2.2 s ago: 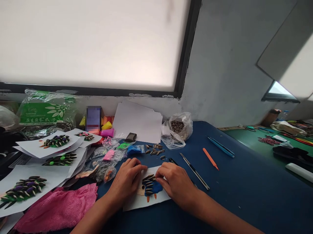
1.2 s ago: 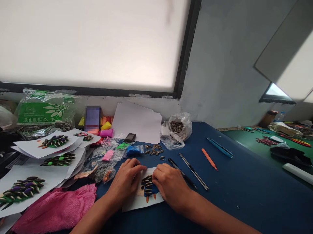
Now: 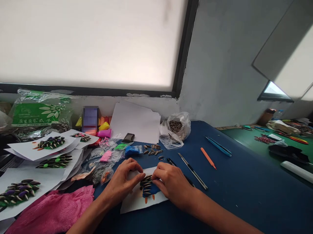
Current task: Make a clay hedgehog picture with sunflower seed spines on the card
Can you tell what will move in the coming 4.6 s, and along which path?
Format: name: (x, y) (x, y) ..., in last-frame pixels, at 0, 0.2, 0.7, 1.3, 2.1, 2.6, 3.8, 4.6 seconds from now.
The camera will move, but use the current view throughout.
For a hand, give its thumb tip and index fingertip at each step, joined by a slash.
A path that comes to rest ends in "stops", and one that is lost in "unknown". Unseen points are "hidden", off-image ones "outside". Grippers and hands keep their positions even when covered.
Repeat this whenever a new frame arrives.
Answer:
striped sunflower seed: hidden hidden hidden hidden (160, 152) (156, 179) (152, 178) hidden
left hand: (145, 172)/(143, 175) (146, 173)/(143, 175) (145, 174)/(143, 175) (143, 170)/(144, 175) (137, 173)/(143, 173) stops
right hand: (154, 179)/(152, 182) (154, 179)/(152, 181) (154, 178)/(153, 182) (159, 167)/(158, 172) (164, 156)/(162, 157) (162, 178)/(158, 181) (157, 177)/(157, 185) (161, 156)/(158, 158)

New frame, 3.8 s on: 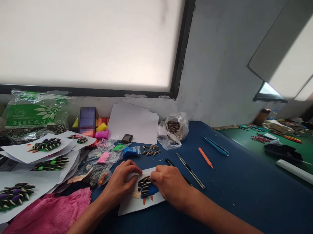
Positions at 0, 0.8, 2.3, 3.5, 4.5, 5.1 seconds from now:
striped sunflower seed: hidden (155, 154) (154, 185) (150, 184) stops
right hand: (155, 178)/(156, 185) (159, 156)/(156, 159) (157, 184)/(153, 187) (154, 179)/(155, 187) (162, 183)/(150, 185) (161, 183)/(150, 185)

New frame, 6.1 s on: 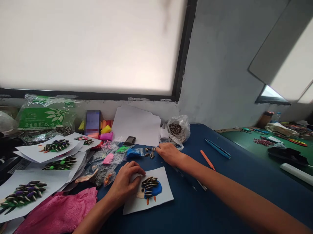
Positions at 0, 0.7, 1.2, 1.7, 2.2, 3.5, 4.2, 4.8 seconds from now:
striped sunflower seed: (158, 148) (158, 182) (161, 179) (159, 179) (163, 178) (157, 182) stops
right hand: (163, 152)/(158, 153) (161, 180)/(159, 182) (163, 178)/(162, 181) (165, 177)/(159, 181) (166, 176)/(163, 179) (161, 179)/(161, 187) (161, 164)/(160, 167) (153, 153)/(151, 155)

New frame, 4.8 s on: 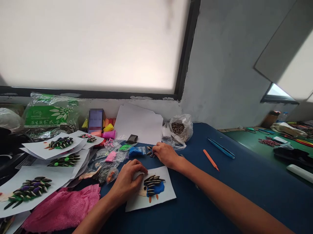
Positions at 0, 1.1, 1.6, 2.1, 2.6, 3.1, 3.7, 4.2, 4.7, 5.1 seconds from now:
striped sunflower seed: hidden (155, 149) (158, 150) (164, 170) (166, 180) (165, 182) (162, 182) (163, 182) (161, 182) (159, 181)
left hand: (141, 175)/(148, 175) (141, 175)/(148, 175) (142, 174)/(148, 175) (143, 174)/(147, 176) (138, 173)/(146, 171) (154, 197)/(153, 164) (152, 200)/(153, 170) (153, 203)/(154, 171) (154, 203)/(156, 174) (154, 204)/(158, 175)
right hand: (155, 152)/(153, 154) (158, 156)/(156, 157) (160, 156)/(159, 156) (169, 170)/(166, 172) (172, 180)/(168, 183) (173, 182)/(168, 186) (170, 184)/(166, 187) (170, 183)/(165, 186) (167, 181)/(163, 185) (164, 179)/(161, 183)

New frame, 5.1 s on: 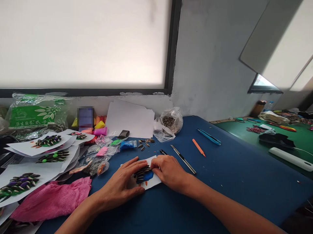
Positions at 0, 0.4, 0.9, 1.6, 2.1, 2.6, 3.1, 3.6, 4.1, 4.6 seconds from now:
left hand: (144, 189)/(148, 164) (144, 189)/(148, 165) (143, 188)/(148, 163) (144, 189)/(149, 164) (143, 188)/(149, 164) (143, 188)/(147, 162) (143, 189)/(148, 163) (141, 186)/(142, 155) (121, 186)/(139, 159) (120, 187)/(139, 161)
right hand: (154, 167)/(151, 171) (153, 167)/(151, 171) (157, 163)/(155, 166) (153, 165)/(150, 167) (153, 165)/(150, 169) (154, 165)/(150, 165) (154, 166)/(144, 169) (148, 167)/(142, 164) (135, 190)/(132, 171) (132, 194)/(132, 171)

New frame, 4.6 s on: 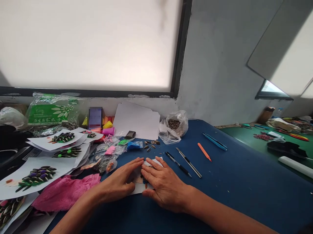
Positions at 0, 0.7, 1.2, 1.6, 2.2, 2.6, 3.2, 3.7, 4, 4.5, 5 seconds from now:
striped sunflower seed: hidden hidden hidden hidden hidden hidden (147, 144) (158, 167) (157, 171) (154, 175) (152, 173)
left hand: (127, 186)/(145, 162) (127, 186)/(146, 161) (128, 188)/(146, 163) (128, 188)/(145, 163) (127, 185)/(144, 163) (132, 173)/(144, 161) (132, 171)/(144, 163) (133, 170)/(144, 170) (133, 171)/(144, 172) (133, 171)/(142, 176) (132, 170)/(141, 174)
right hand: (140, 193)/(139, 172) (136, 203)/(139, 169) unknown

